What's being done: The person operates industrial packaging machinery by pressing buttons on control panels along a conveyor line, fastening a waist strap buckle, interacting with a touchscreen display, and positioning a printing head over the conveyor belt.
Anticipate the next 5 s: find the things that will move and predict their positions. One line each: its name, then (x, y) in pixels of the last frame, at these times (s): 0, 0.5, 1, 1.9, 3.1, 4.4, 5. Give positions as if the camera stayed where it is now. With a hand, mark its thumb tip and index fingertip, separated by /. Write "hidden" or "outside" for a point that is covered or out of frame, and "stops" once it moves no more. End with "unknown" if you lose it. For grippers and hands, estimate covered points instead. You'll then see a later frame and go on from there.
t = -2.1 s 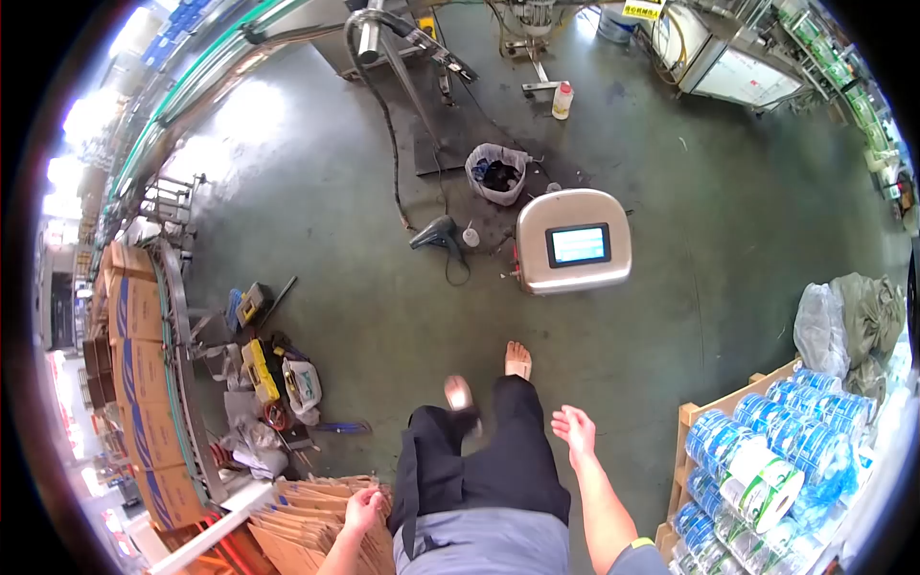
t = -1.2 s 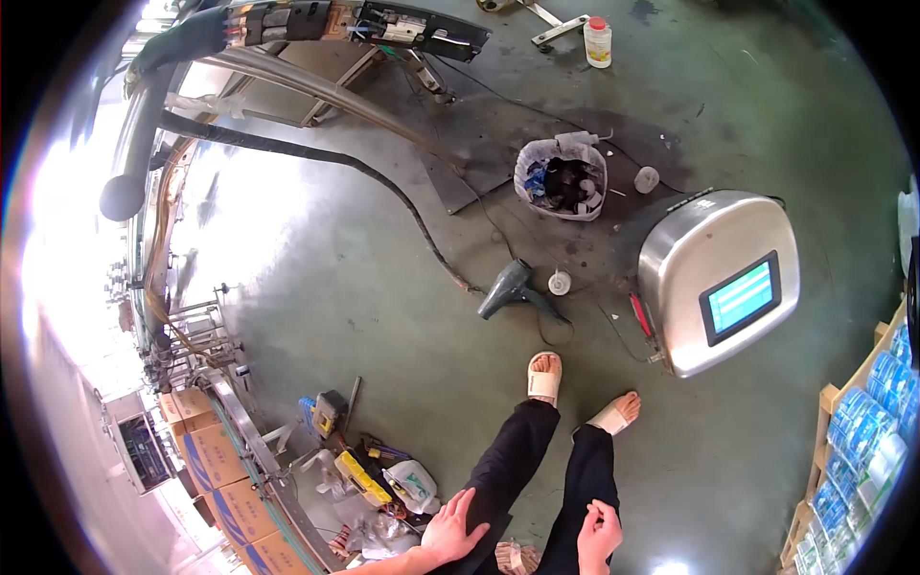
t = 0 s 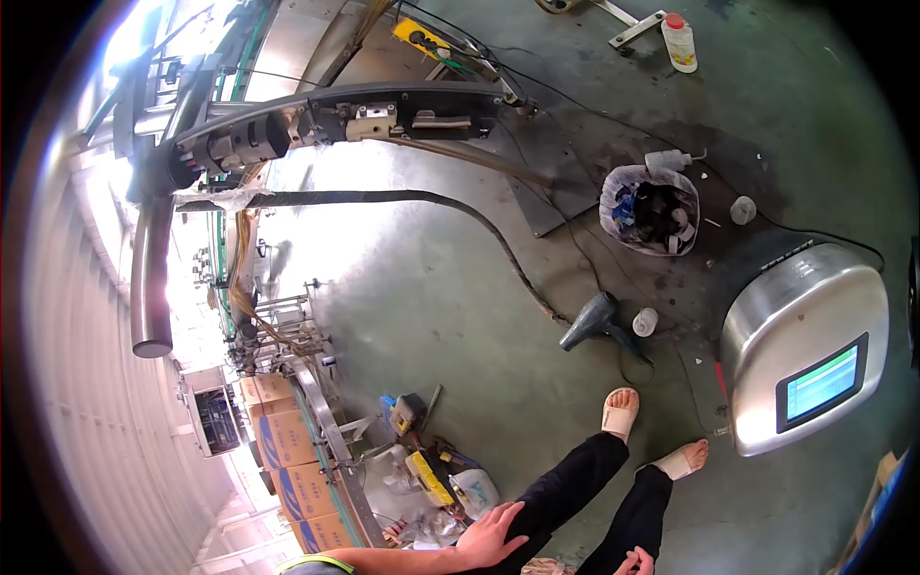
translucent squeeze wash bottle: (645, 321) (645, 321) (645, 321) (645, 321) (631, 316) (627, 376) (646, 406)
left hand: (527, 537)/(520, 503) (530, 532)/(522, 498) (531, 536)/(525, 502) (520, 540)/(513, 506) (512, 513)/(504, 485) (536, 289)/(557, 298) (622, 265)/(614, 253)
right hand: (637, 555)/(638, 549) (637, 550)/(638, 545) (636, 554)/(638, 547) (623, 551)/(627, 547) (610, 341)/(607, 344) (598, 392)/(647, 363) (638, 410)/(685, 387)

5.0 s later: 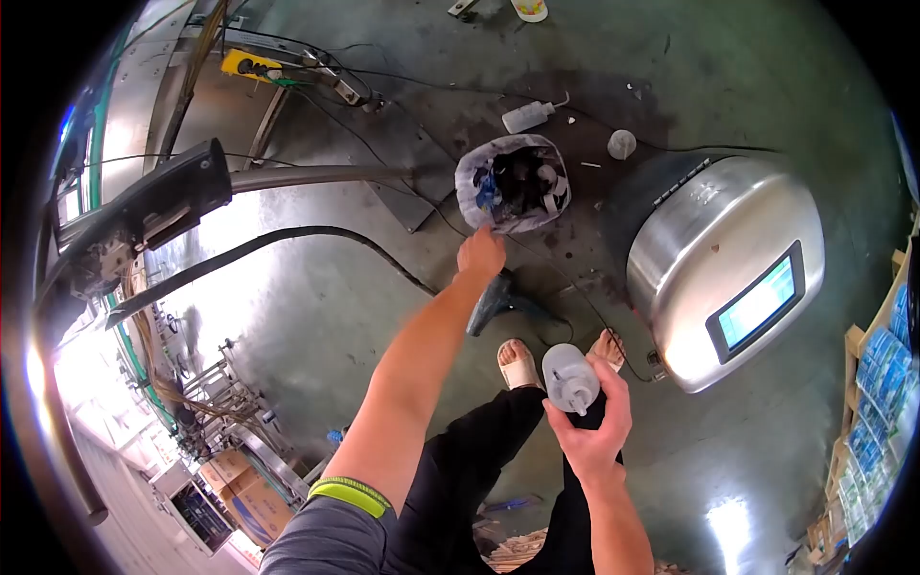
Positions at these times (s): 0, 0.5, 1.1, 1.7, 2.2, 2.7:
translucent squeeze wash bottle: (569, 378) (474, 402) (391, 334) (380, 305) (381, 299) (381, 298)
small waste bin with plastic liner: (512, 184) (428, 206) stops
left hand: (500, 240)/(489, 229) (488, 398)/(464, 364) (472, 482)/(460, 460) stops
right hand: (553, 399)/(596, 364) (461, 434)/(505, 378) (379, 348)/(403, 305) (377, 314)/(390, 274) (375, 314)/(390, 268) (379, 302)/(394, 269)

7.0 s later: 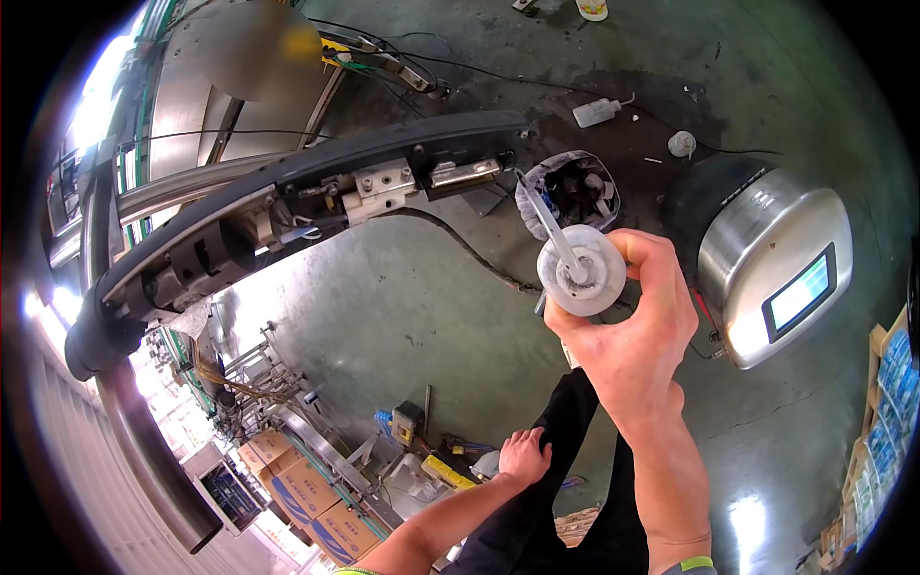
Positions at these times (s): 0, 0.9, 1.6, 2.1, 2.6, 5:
translucent squeeze wash bottle: (581, 269) (608, 376) (653, 287) stops
left hand: (547, 445)/(540, 428) (541, 440)/(536, 424) (525, 411)/(526, 398) (520, 528)/(515, 510) (313, 531)/(320, 521) (127, 156)/(142, 142)
right hand: (575, 276)/(610, 254) (602, 391)/(635, 376) (651, 298)/(672, 288) (635, 523)/(637, 516) (614, 568)/(613, 566) (220, 407)/(223, 406)

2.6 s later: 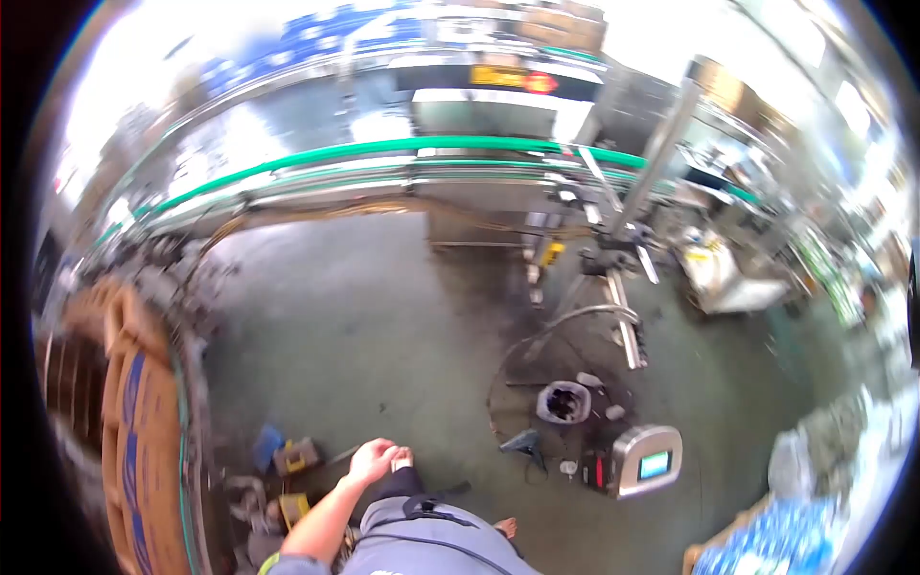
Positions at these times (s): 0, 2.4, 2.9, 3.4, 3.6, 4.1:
left hand: (395, 450)/(392, 449) (422, 90)/(429, 101) (418, 86)/(424, 96) stops
right hand: (568, 569)/(567, 568) (333, 294)/(330, 296) (342, 292)/(340, 293) (336, 294)/(332, 297) (334, 292)/(328, 293) (326, 287)/(324, 291)

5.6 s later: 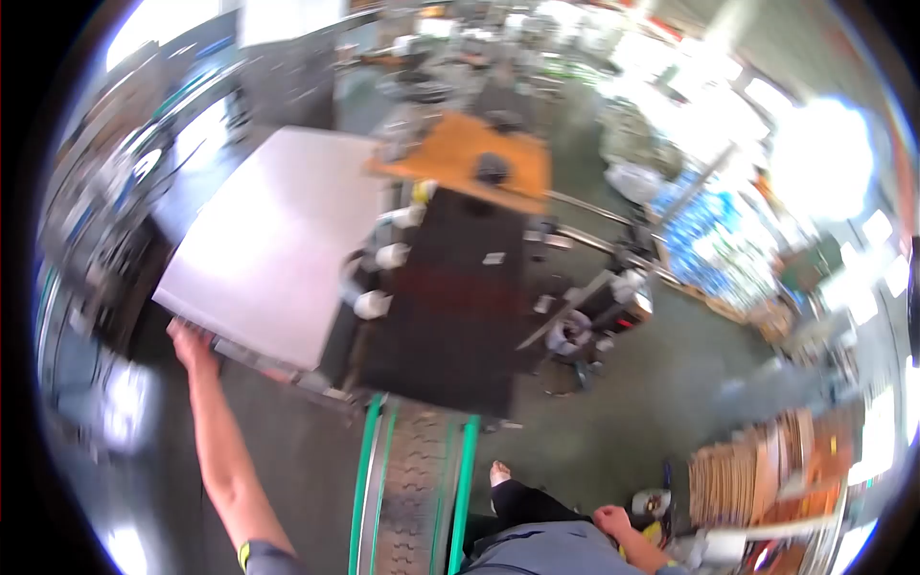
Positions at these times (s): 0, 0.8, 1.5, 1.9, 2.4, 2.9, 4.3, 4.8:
left hand: (174, 319)/(185, 314) (169, 326)/(181, 323) (170, 324)/(181, 323) (170, 326)/(184, 324) (179, 380)/(177, 371) unknown
right hand: (596, 515)/(594, 518) (596, 505)/(597, 507) (596, 496)/(597, 499) (598, 499)/(598, 503) (609, 490)/(607, 498) unknown

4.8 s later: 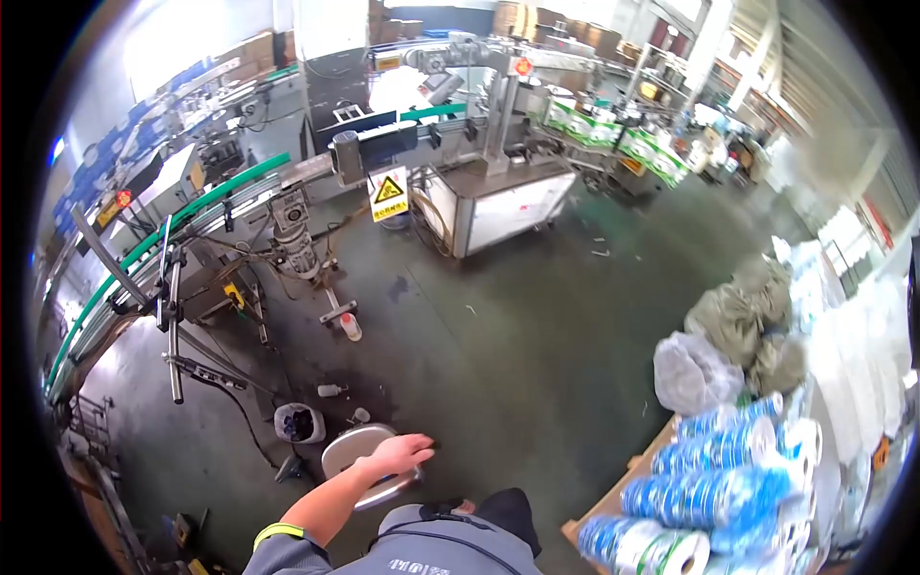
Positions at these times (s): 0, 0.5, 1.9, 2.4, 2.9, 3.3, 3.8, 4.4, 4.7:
left hand: (426, 454)/(424, 445) (450, 287)/(442, 288) unknown
right hand: (537, 568)/(534, 569) (601, 313)/(598, 315) unknown

